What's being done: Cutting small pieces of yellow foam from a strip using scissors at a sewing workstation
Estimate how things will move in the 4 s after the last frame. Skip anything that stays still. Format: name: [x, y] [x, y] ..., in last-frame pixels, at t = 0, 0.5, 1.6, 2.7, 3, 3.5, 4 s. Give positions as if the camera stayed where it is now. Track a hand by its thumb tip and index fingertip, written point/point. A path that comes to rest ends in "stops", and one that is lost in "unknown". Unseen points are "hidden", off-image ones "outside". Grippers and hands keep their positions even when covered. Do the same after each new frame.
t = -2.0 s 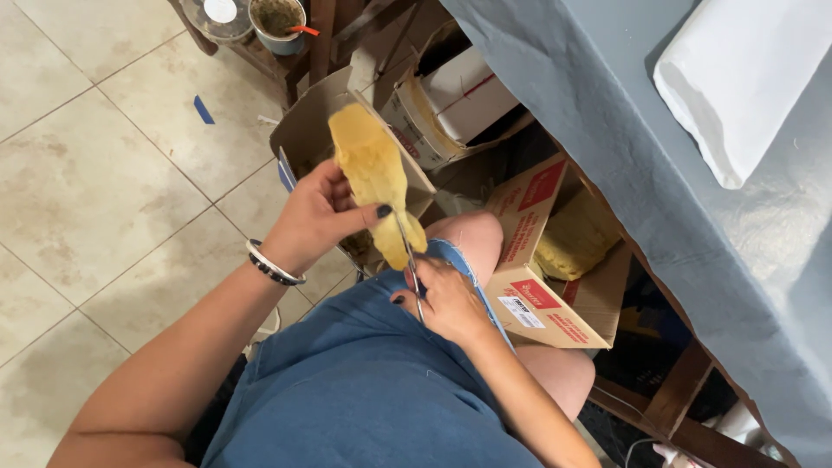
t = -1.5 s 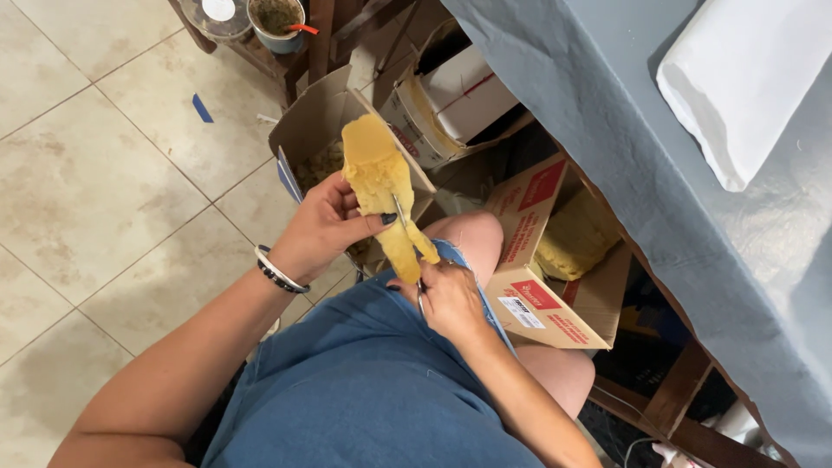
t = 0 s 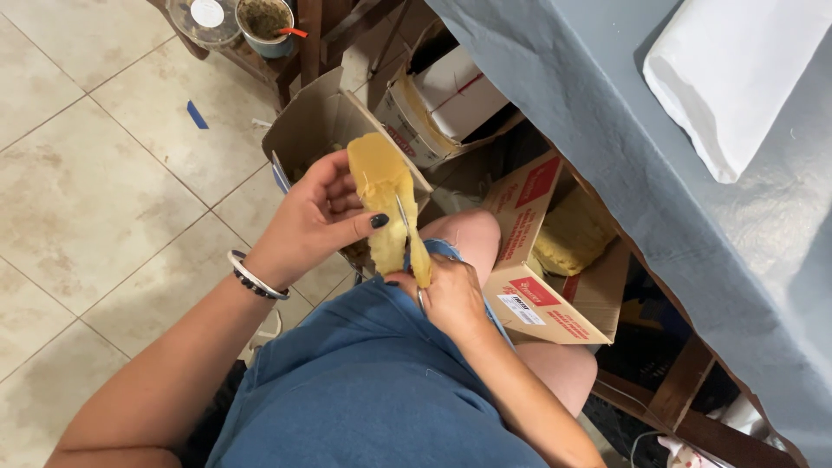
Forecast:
metal scissors: [410, 247] [404, 255] [391, 254] [494, 290] [608, 394] [679, 456] [590, 349]
large yellow foam wedge: [381, 192] [373, 208] [353, 224] [377, 195] [754, 248] outside outside
thin yellow foam strip: hidden [416, 258] [413, 260] [457, 252] [570, 358] [613, 408] [534, 351]
left hand: [384, 222]/[368, 152] [368, 224]/[357, 150] [380, 251]/[400, 190] [416, 255]/[441, 150] [735, 318]/outside [789, 387]/[786, 417] [537, 362]/[544, 344]
right hand: [388, 275]/[418, 278] [384, 296]/[416, 278] [372, 285]/[385, 295] [472, 299]/[481, 311] [567, 382]/[576, 375] [616, 428]/[615, 421] [542, 360]/[549, 350]

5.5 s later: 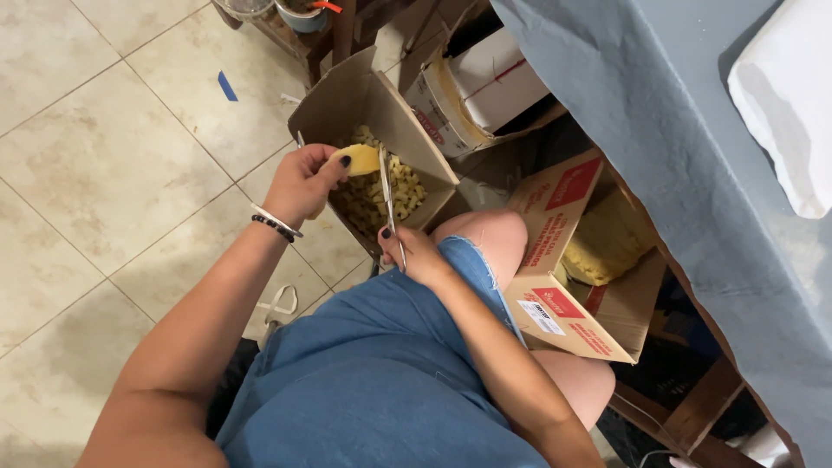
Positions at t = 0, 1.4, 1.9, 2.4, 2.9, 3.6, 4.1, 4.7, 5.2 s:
thin yellow foam strip: [356, 160] [368, 168] [357, 169] [370, 175] [354, 197] [368, 176] stops
left hand: [344, 163]/[349, 165] [363, 173]/[367, 174] [346, 164]/[357, 165] [367, 182]/[369, 169] [378, 172]/[376, 159] [357, 183]/[357, 180] [358, 185]/[358, 172] [356, 173]/[353, 165] [364, 173]/[358, 166]

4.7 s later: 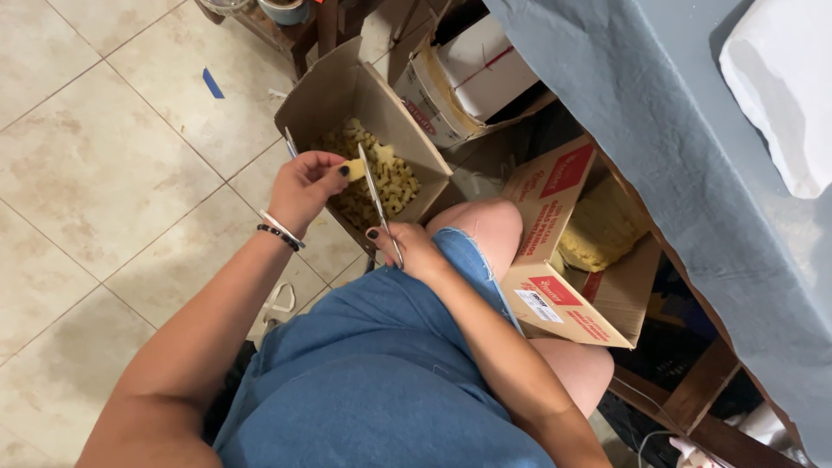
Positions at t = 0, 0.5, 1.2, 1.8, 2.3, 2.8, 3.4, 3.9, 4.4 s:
metal scissors: [380, 211] [379, 211] [376, 216] [645, 413] outside [546, 360] [380, 204] [378, 219] [381, 218]
large yellow foam wedge: hidden hidden hidden outside outside [546, 237] [298, 153] [304, 148] [305, 147]
left hand: [345, 170]/[342, 162] [354, 170]/[347, 163] [347, 177]/[331, 166] [578, 270]/[594, 252] outside [571, 304]/[589, 204] [337, 178]/[316, 134] [344, 170]/[335, 152] [348, 168]/[336, 156]
right hand: [369, 228]/[384, 254] [369, 230]/[384, 255] [368, 234]/[383, 259] [636, 452]/[575, 408] outside [524, 396]/[516, 389] [368, 224]/[372, 240] [363, 247]/[372, 244] [368, 235]/[375, 251]

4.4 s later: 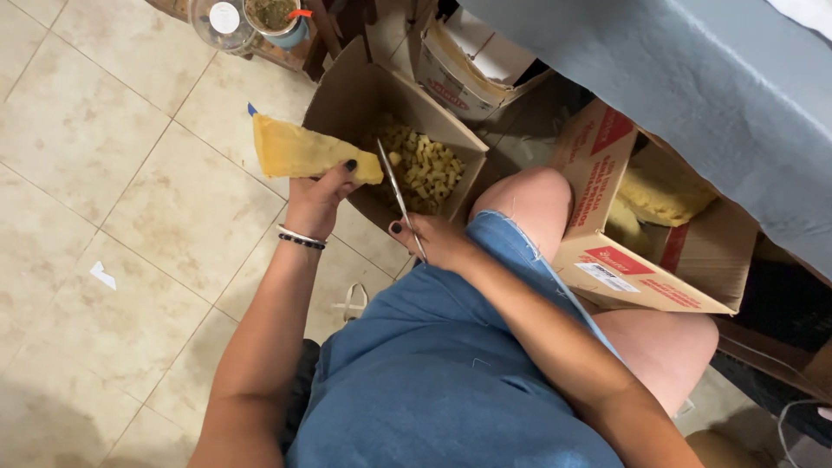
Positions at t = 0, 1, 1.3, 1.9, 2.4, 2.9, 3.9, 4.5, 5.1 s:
large yellow foam wedge: [312, 152] [332, 176] [318, 174] [330, 175] [331, 165] [332, 163] [335, 162] [322, 170] [326, 168]
left hand: [356, 163]/[343, 154] [385, 175]/[355, 151] [371, 169]/[337, 145] [380, 171]/[363, 158] [374, 172]/[366, 168] [375, 172]/[367, 168] [374, 170]/[369, 176] [365, 163]/[359, 176] [364, 177]/[330, 140]
right hand: [390, 226]/[404, 239] [396, 224]/[411, 250] [393, 229]/[410, 250] [397, 217]/[414, 246] [392, 225]/[414, 249] [391, 227]/[410, 243] [387, 246]/[402, 241] [390, 228]/[410, 245] [392, 230]/[409, 242]

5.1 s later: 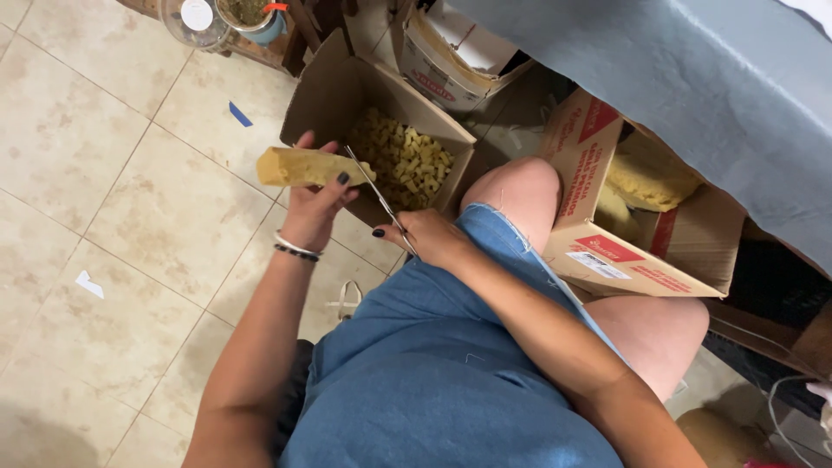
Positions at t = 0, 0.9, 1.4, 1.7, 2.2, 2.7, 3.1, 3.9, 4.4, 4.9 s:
metal scissors: [382, 203] [389, 200] [385, 209] [388, 200] [385, 205] [385, 205] [389, 209] [407, 192] [424, 177] [388, 197]
large yellow foam wedge: [309, 168] [311, 162] [327, 161] [327, 162] [321, 166] [296, 163] [327, 168] [345, 193] [363, 192] [318, 165]
left hand: [348, 175]/[312, 138] [351, 172]/[347, 173] [359, 181]/[357, 182] [360, 177]/[362, 180] [358, 168]/[358, 174] [338, 171]/[329, 170] [366, 179]/[355, 171] [388, 214]/[374, 172] [361, 213]/[357, 180] [333, 169]/[315, 157]
right hand: [380, 228]/[398, 240] [378, 225]/[401, 243] [379, 237]/[396, 239] [378, 226]/[398, 242] [383, 245]/[402, 239] [379, 233]/[398, 243] [378, 238]/[390, 238] [388, 213]/[396, 232] [390, 220]/[403, 188] [378, 246]/[394, 227]

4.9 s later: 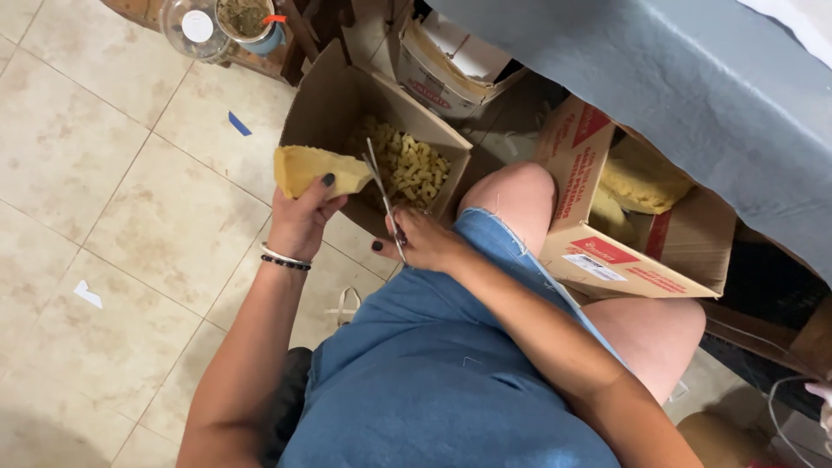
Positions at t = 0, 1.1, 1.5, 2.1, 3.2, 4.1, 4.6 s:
large yellow foam wedge: [317, 172] [319, 183] [323, 185] [324, 185] [339, 186] [351, 194] [346, 194]
left hand: [332, 176]/[315, 164] [343, 181]/[328, 175] [342, 179]/[332, 179] [339, 188]/[328, 179] [358, 204]/[347, 179] [366, 215]/[357, 192] [349, 205]/[348, 187]
right hand: [377, 251]/[393, 233] [382, 257]/[397, 241] [377, 240]/[399, 246] [379, 256]/[398, 246] [390, 249]/[402, 246] [377, 243]/[405, 244] [385, 235]/[405, 247]

